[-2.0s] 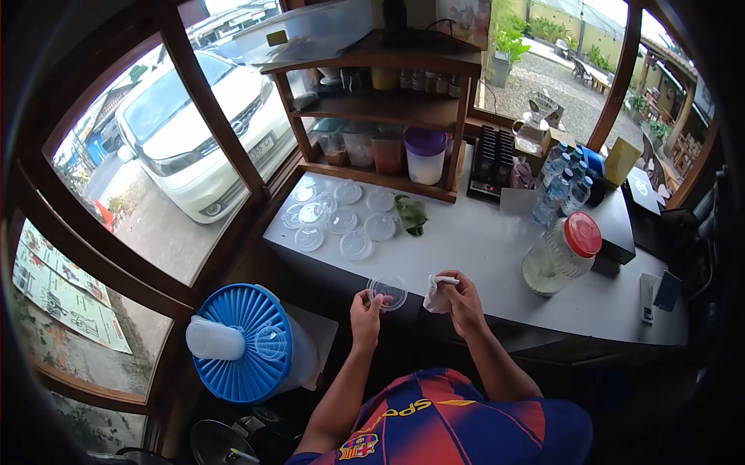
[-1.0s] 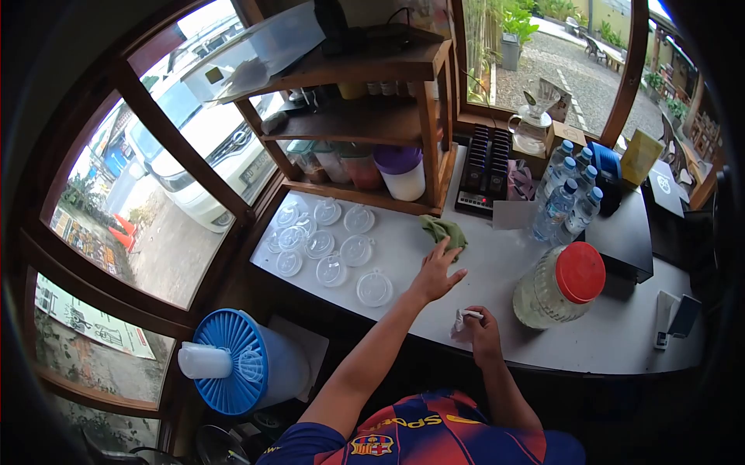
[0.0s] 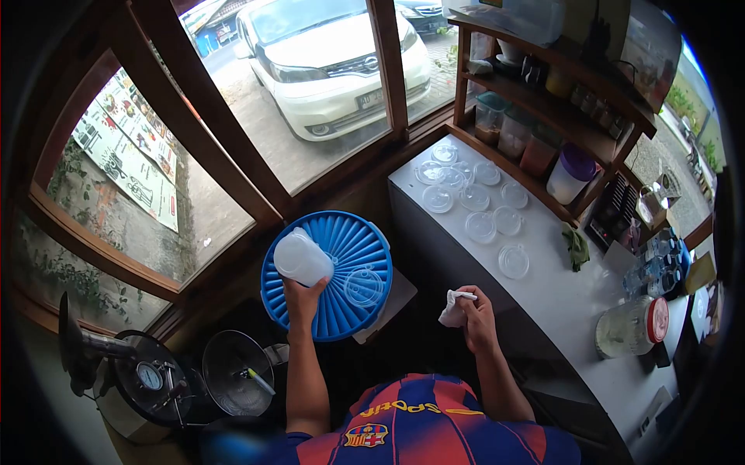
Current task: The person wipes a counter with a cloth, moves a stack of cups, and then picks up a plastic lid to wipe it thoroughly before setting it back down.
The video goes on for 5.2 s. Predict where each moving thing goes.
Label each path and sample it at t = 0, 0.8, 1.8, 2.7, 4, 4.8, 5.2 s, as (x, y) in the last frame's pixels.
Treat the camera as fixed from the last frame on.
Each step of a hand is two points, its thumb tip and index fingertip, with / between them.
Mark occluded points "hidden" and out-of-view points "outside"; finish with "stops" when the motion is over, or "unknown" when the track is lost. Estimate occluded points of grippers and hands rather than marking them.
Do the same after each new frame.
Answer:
clear plastic lid: (363, 287) (363, 287) (363, 287) (363, 287) (442, 278) (573, 288) (579, 266)
stack of translucent cup lids: (303, 260) (363, 224) (598, 238) stops
crumpled white tissue: (454, 308) (503, 277) (595, 310) (519, 252) (448, 276) (580, 297) (584, 273)
left hand: (327, 279)/(292, 258) (393, 245)/(351, 219) (595, 264)/(589, 230) (367, 281)/(332, 266) (447, 283)/(439, 272) (580, 283)/(576, 274) (584, 258)/(581, 250)
right hand: (459, 298)/(458, 294) (508, 271)/(504, 265) (600, 308)/(601, 303) (523, 245)/(519, 239) (448, 301)/(454, 274) (582, 303)/(591, 291) (569, 291)/(582, 277)

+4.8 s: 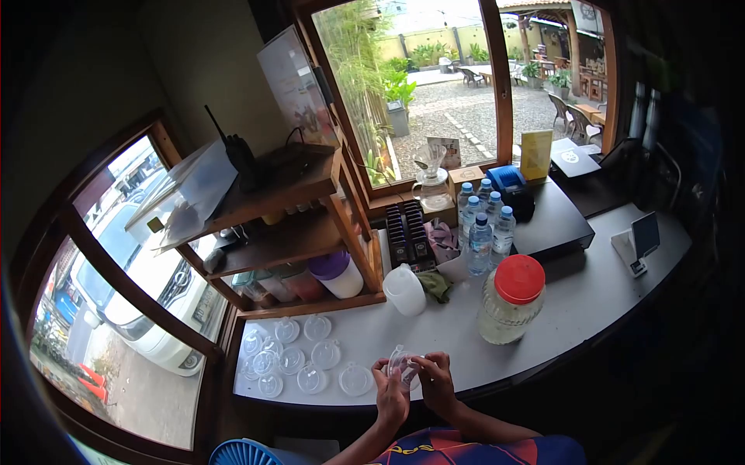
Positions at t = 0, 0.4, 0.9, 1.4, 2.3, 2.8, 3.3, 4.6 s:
clear plastic lid: (402, 365) (382, 352) (345, 351) (345, 347) (391, 339) (424, 330) (424, 336) (328, 334)
crumpled white tissue: (409, 371) (385, 359) (372, 344) (358, 342) (399, 334) (432, 329) (427, 333) (379, 325)
left hand: (392, 367)/(387, 359) (369, 354)/(366, 345) (319, 350)/(320, 339) (325, 351)/(322, 338) (368, 336)/(362, 330) (410, 328)/(403, 323) (413, 335)/(408, 331) (312, 327)/(313, 325)
right hand: (418, 369)/(413, 358) (389, 382)/(382, 368) (378, 353)/(374, 339) (356, 361)/(345, 348) (414, 329)/(399, 331) (460, 306)/(429, 319) (445, 313)/(417, 325) (387, 317)/(381, 317)

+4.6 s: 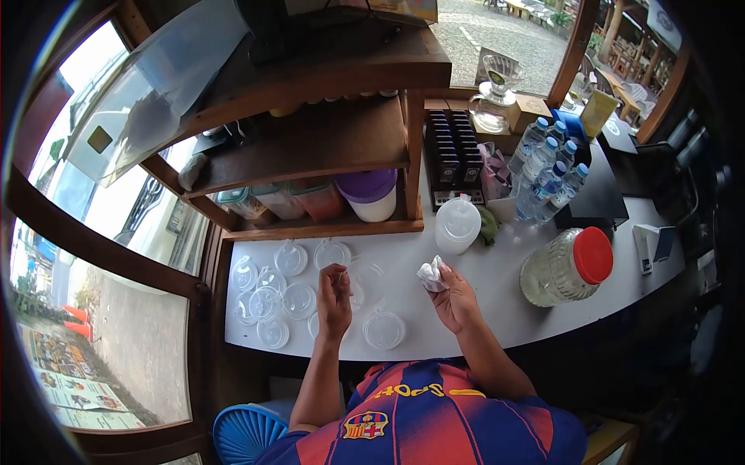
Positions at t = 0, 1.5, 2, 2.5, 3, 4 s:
clear plastic lid: (364, 282) (386, 270) (389, 273) (386, 262) (391, 262) (388, 275)
crumpled white tissue: (432, 274) (408, 265) (407, 262) (421, 268) (407, 277) (395, 282)
left hand: (345, 275)/(344, 270) (365, 259)/(363, 255) (373, 263)/(371, 258) (377, 259)/(369, 251) (386, 274)/(377, 265) (381, 275)/(377, 258)
right hand: (445, 266)/(435, 263) (420, 268)/(407, 253) (421, 266)/(407, 252) (417, 280)/(418, 262) (410, 288)/(408, 272) (395, 296)/(392, 272)

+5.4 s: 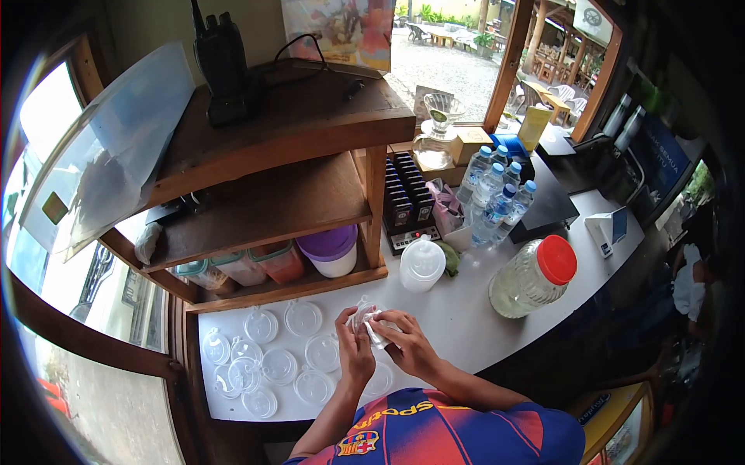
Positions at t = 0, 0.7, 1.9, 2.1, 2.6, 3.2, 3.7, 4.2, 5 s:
clear plastic lid: (365, 322) (361, 320) (364, 326) (380, 327) (381, 326) (404, 336) (435, 354) (506, 367) (520, 373)
crumpled white tissue: (375, 329) (372, 341) (375, 339) (381, 338) (374, 343) (403, 353) (449, 366) (534, 373) (550, 376)
left hand: (361, 325)/(356, 309) (352, 326)/(345, 309) (352, 332)/(345, 312) (370, 329)/(366, 312) (364, 332)/(360, 314) (394, 345)/(391, 325) (435, 364)/(432, 349) (525, 369)/(515, 357) (537, 383)/(531, 371)
right hand: (385, 345)/(371, 324) (378, 355)/(363, 335) (387, 354)/(374, 332) (389, 357)/(378, 330) (384, 361)/(374, 334) (408, 370)/(406, 344) (451, 382)/(453, 360) (536, 383)/(538, 370) (553, 387)/(552, 377)

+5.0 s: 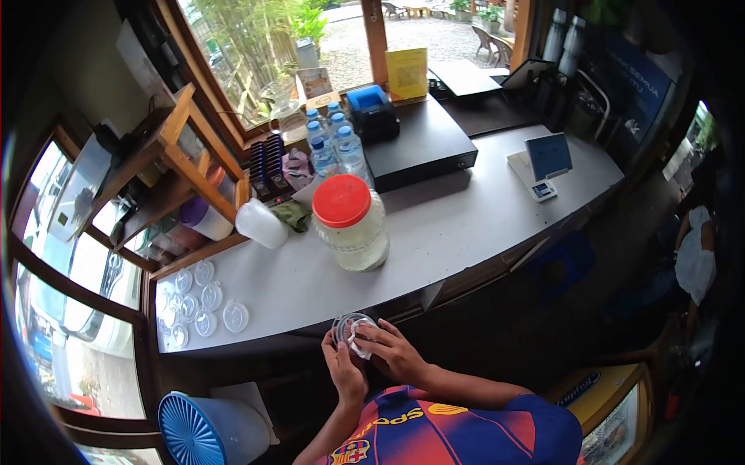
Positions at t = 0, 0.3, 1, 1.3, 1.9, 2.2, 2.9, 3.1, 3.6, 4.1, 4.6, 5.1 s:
clear plastic lid: (354, 332) (327, 335) (268, 300) (233, 295) hidden hidden (232, 285) stops
clear plastic lid: hidden hidden hidden hidden hidden (242, 214) (211, 223) (198, 258) (201, 270) (176, 303) (165, 325) (176, 294)
crumpled white tissue: (359, 341) (337, 343) (251, 291) (224, 301) (259, 255) (258, 251) (231, 231) (200, 254) (192, 271) (180, 315) (163, 324) (169, 295)
left hand: (338, 343)/(336, 329) (310, 346)/(307, 333) (223, 296)/(230, 286) (195, 285)/(202, 281) (212, 251)/(208, 240) (251, 229)/(234, 202) (221, 253)/(199, 218) (201, 271)/(199, 235) (193, 280)/(207, 268) (171, 322)/(181, 306) (164, 337)/(171, 319) (177, 306)/(180, 291)
right hand: (370, 356)/(357, 342) (351, 360)/(334, 346) (257, 285)/(247, 279) (227, 294)/(221, 291) (259, 249)/(260, 245) (255, 249)/(260, 243) (229, 232)/(232, 226) (204, 262)/(196, 253) (201, 295)/(188, 279) (197, 345)/(178, 321) (177, 353)/(161, 335) (178, 326)/(166, 306)

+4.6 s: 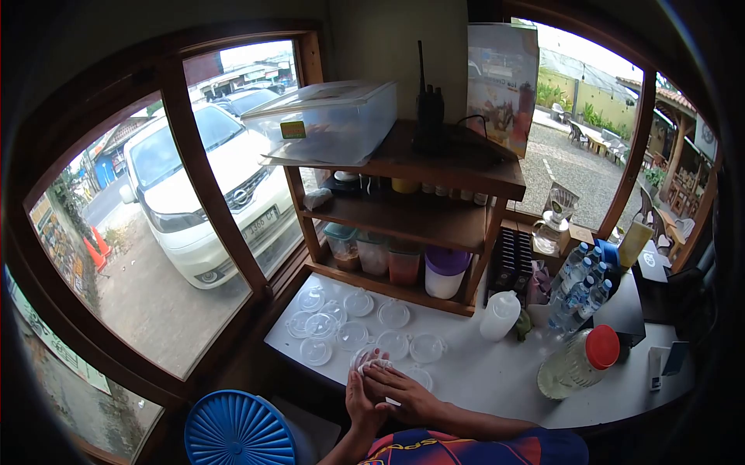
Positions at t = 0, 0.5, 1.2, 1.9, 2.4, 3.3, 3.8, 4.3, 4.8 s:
clear plastic lid: (369, 365) (420, 347) (480, 345) (540, 369) (536, 393) (512, 375) (478, 345) (451, 345) (449, 354)
crumpled white tissue: (376, 367) (415, 344) (477, 343) (544, 367) (542, 391) (518, 373) (500, 352) (452, 348) (455, 357)
left hand: (352, 375)/(370, 357) (412, 359)/(417, 342) (470, 352)/(477, 341) (534, 375)/(533, 368) (527, 381)/(531, 379) (497, 372)/(502, 373) (468, 335)/(469, 335) (443, 330)/(445, 333) (443, 338)/(448, 335)
right hand: (375, 408)/(364, 377) (400, 382)/(402, 353) (458, 373)/(463, 347) (531, 393)/(536, 373) (531, 424)/(534, 400) (509, 404)/(511, 378) (509, 351)/(502, 339) (466, 347)/(457, 337) (455, 356)/(451, 346)

